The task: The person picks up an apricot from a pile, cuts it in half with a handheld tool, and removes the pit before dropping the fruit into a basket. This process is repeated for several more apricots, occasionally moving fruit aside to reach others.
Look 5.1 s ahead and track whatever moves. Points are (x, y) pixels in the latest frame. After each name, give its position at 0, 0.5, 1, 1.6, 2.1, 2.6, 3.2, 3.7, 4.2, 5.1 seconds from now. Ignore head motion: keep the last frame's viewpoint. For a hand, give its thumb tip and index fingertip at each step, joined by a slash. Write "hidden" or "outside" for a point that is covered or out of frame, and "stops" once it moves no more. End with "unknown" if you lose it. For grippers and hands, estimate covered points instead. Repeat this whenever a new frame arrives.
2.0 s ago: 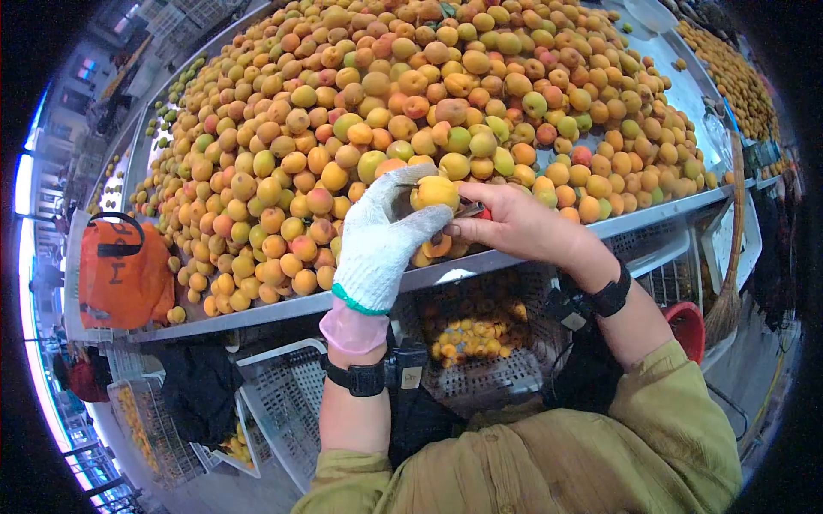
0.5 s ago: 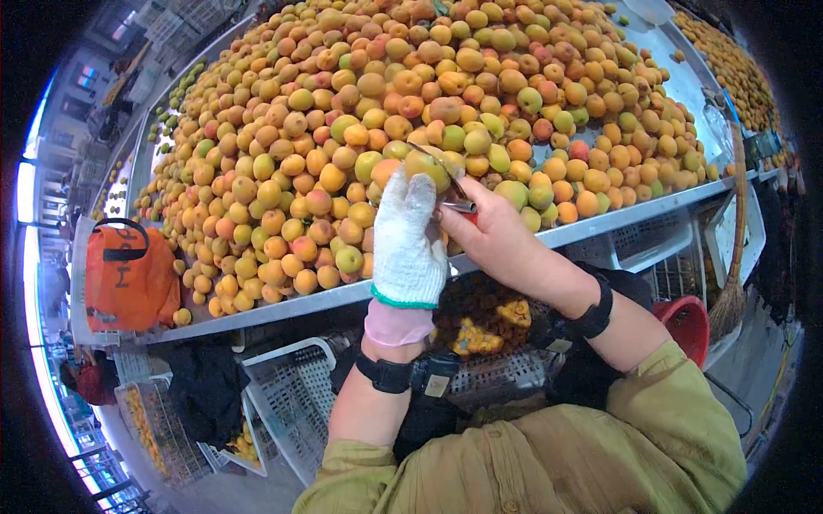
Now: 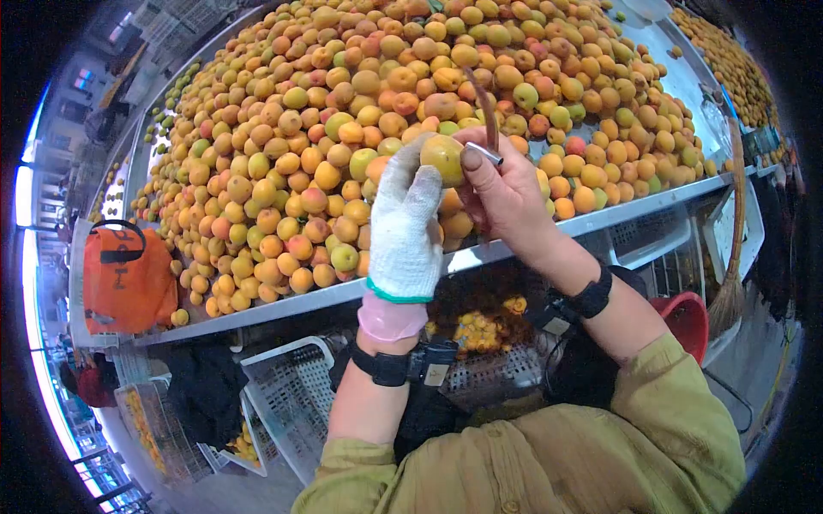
red-handled curved knife: (492, 144) (480, 152) (458, 164) (453, 195) (514, 110) (527, 144) stops
yellow apricot: (442, 158) (440, 169) (429, 178) (365, 203) (373, 222) (386, 211) (330, 215) (346, 212) (464, 340) hidden
apricot half with pit: hidden hidden hidden (431, 173) (398, 181) (398, 181) (398, 181) (398, 181) hidden hidden
left hand: (410, 166)/(424, 145) (410, 166)/(414, 152) (413, 163)/(409, 166) (362, 176)/(348, 161) (338, 190)/(370, 194) (342, 187)/(382, 170) (294, 192)/(332, 187) (304, 189)/(329, 182) (453, 323)/(465, 329) (243, 464)/(247, 462)
right hand: (461, 155)/(458, 158) (448, 160)/(460, 148) (435, 168)/(431, 176) (443, 137)/(429, 181) (487, 116)/(501, 87) (412, 233)/(403, 210) (521, 104)/(503, 117) (521, 125)/(530, 88) (485, 271)/(481, 258) (672, 347)/(675, 332)

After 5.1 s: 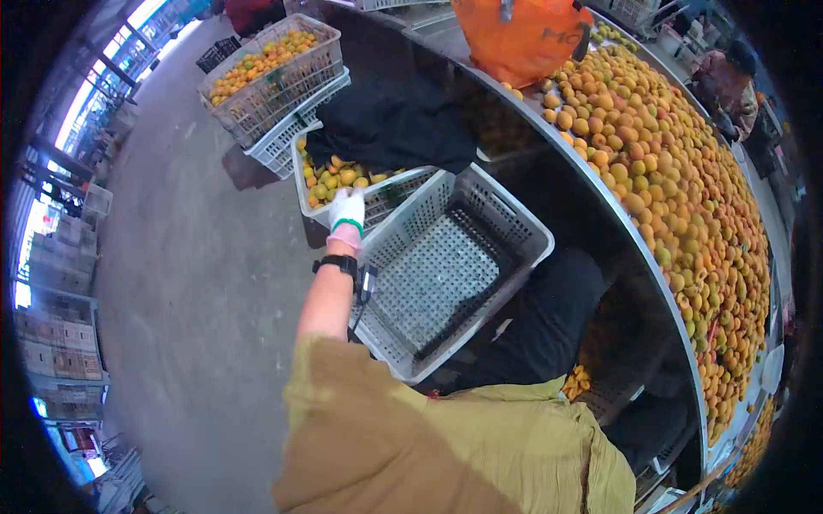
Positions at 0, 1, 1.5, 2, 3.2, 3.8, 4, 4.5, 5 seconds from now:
red-handled curved knife: (713, 329) (713, 329) (713, 328) (728, 322) (707, 297) stops
yellow-green apricot: hidden hidden (737, 265) (734, 282) (724, 273) (722, 280) (724, 277) (720, 281) (727, 282)
left hand: (362, 187)/(355, 191) (380, 185)/(380, 187) (739, 249)/(738, 256) (736, 270)/(735, 275) (725, 266)/(725, 267) (724, 276)/(722, 277) (724, 278)/(724, 274) (720, 282)/(721, 276) (727, 283)/(727, 274)
right hand: (622, 498)/(626, 495) (677, 463)/(677, 466) (718, 338)/(717, 341) (733, 320)/(733, 318) (716, 297)/(709, 300) (714, 294)/(705, 297) (716, 295)/(707, 299) stops

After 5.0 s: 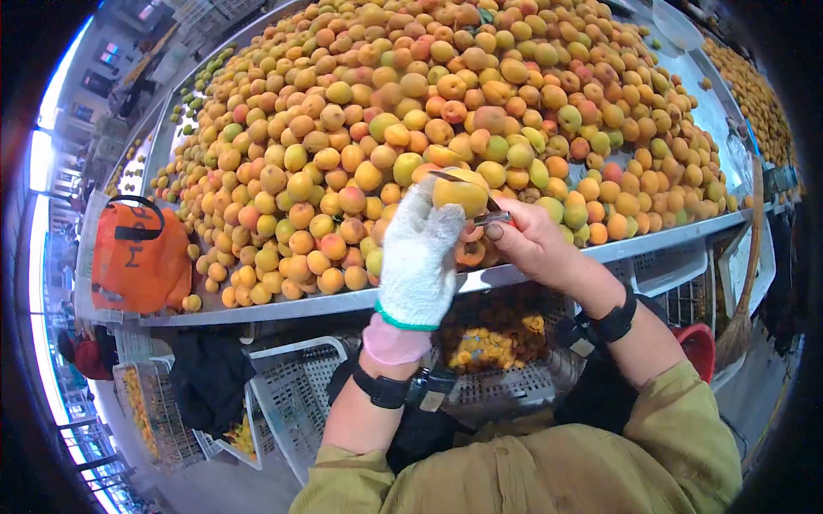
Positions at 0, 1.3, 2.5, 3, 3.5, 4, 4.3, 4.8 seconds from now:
red-handled curved knife: (491, 209) (512, 175) (519, 164) (493, 159) (526, 162) (595, 265) (538, 351) (460, 373)
yellow-green apricot: (459, 193) (482, 188) (448, 200) (431, 235) hidden hidden hidden hidden
apricot half with pit: hidden hidden (492, 180) (463, 163) hidden hidden hidden hidden
left hand: (454, 207)/(449, 172) (470, 174)/(469, 180) (438, 178)/(457, 172) (398, 204)/(440, 204) (518, 363)/(504, 325) outside (151, 478)/(151, 472) (233, 438)/(233, 438)
right hand: (485, 223)/(490, 233) (494, 187)/(486, 194) (513, 156)/(491, 180) (485, 146)/(470, 163) (520, 150)/(513, 151) (578, 269)/(581, 275) (521, 355)/(528, 358) (462, 384)/(466, 380)

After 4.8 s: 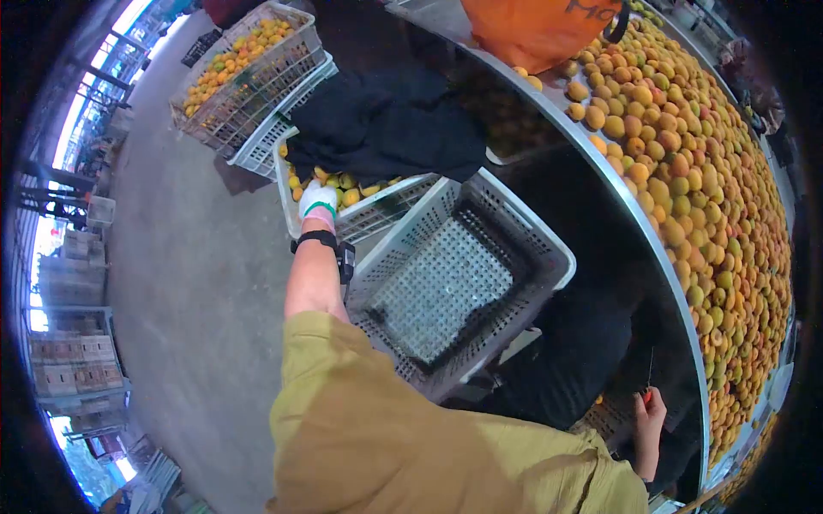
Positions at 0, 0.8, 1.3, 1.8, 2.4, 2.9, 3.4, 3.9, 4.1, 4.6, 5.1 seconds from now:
red-handled curved knife: (648, 389) (661, 384) (691, 480) outside (681, 505) (685, 499) (679, 502) outside hidden outside outside
orange apricot: hidden (346, 195) (707, 434) (700, 505) (700, 495) (701, 496) (700, 501) (686, 513) outside (688, 511) (684, 500)
left hand: (329, 185)/(322, 184) (343, 195)/(338, 184) (700, 439)/(721, 411) (701, 507)/(709, 496) (700, 498)/(706, 488) (699, 504)/(704, 489) (696, 512)/(707, 489) outside/(700, 503) outside/(703, 503) (699, 511)/(704, 493) (708, 492)/(699, 482)
right hand: (638, 396)/(643, 396) (654, 383)/(655, 390) (680, 489)/(670, 489) outside outside/(668, 505) (674, 509)/(669, 500) (671, 511)/(673, 496) outside unknown

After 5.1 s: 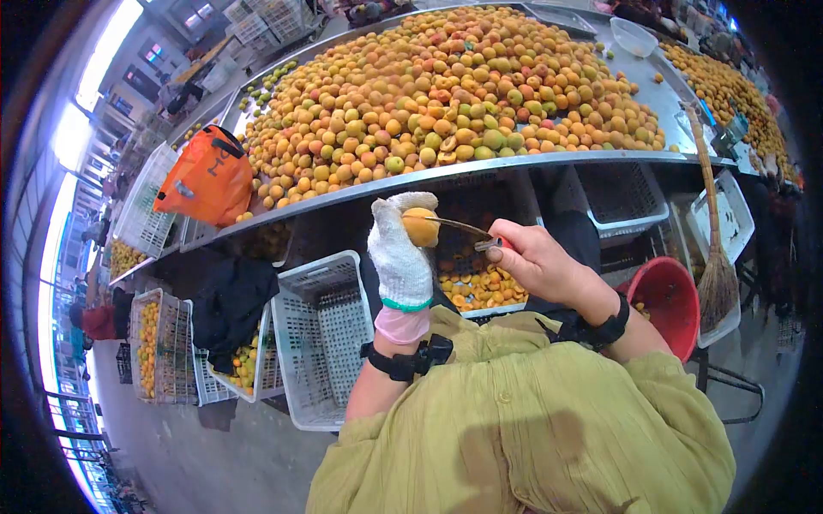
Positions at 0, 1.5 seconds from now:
orange apricot: (419, 227) (443, 211)
left hand: (369, 205)/(425, 202) (446, 217)/(453, 201)
right hand: (486, 253)/(503, 252) (475, 245)/(488, 247)

